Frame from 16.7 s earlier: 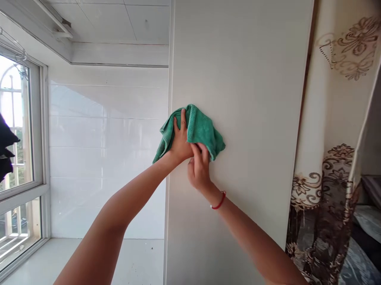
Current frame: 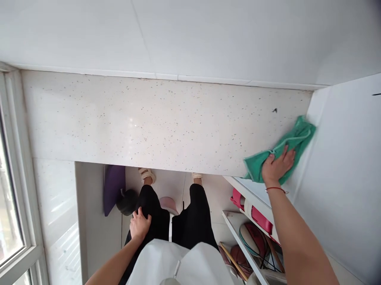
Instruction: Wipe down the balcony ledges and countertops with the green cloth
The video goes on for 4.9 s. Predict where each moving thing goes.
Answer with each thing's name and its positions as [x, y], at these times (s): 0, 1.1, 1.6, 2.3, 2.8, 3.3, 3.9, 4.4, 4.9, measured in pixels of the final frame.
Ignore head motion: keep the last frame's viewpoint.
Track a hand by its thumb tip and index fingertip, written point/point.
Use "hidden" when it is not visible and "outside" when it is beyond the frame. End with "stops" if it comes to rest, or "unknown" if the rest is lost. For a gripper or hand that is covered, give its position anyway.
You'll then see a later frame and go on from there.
green cleaning cloth: [282, 153] [169, 114] [52, 108] [74, 147] [122, 125] [69, 213] [78, 281] outside outside
left hand: [146, 215]/[139, 209] [123, 210]/[122, 203] [127, 214]/[126, 206] [136, 216]/[135, 209] [148, 228]/[147, 231] [175, 243]/[178, 245] [166, 268]/[169, 260] [161, 269]/[165, 259] outside
right hand: [265, 152]/[280, 145] [151, 106]/[167, 92] [48, 126]/[46, 108] [79, 153]/[70, 145] [107, 128]/[109, 109] [77, 222]/[66, 217] outside outside outside

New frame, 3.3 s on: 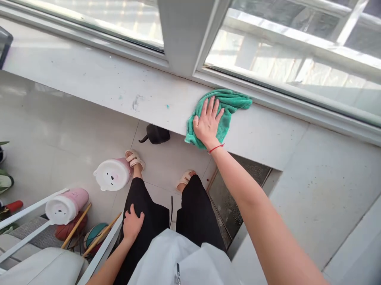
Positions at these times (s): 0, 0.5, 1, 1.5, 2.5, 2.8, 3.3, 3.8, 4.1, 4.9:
green cleaning cloth: [214, 113] [99, 75] [73, 67] [23, 80] outside outside outside outside outside outside
left hand: [139, 210]/[131, 204] [111, 195]/[111, 188] [108, 186]/[111, 182] [66, 158]/[73, 159] outside outside outside outside outside outside
right hand: [196, 116]/[205, 100] [84, 83]/[86, 65] [60, 67]/[63, 48] [14, 69]/[24, 70] outside outside outside outside outside outside

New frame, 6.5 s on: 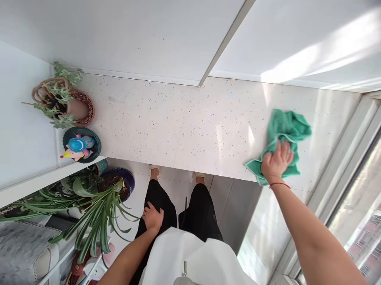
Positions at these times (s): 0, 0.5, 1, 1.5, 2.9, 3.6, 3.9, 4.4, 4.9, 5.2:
green cleaning cloth: [281, 146] [145, 137] [201, 138] [262, 209] [268, 226] [241, 278] outside [264, 229] outside outside
left hand: [158, 209]/[147, 203] [150, 206]/[140, 199] [155, 204]/[145, 199] [174, 207]/[162, 202] [167, 235]/[162, 221] [167, 250]/[162, 240] [168, 248]/[163, 237] [170, 246]/[165, 232] [171, 266]/[168, 252] [166, 284]/[166, 265]
right hand: [263, 148]/[272, 135] [128, 148]/[126, 135] [194, 143]/[195, 129] [247, 215]/[251, 207] [260, 213]/[272, 215] outside/[241, 274] outside [248, 228]/[254, 216] outside outside

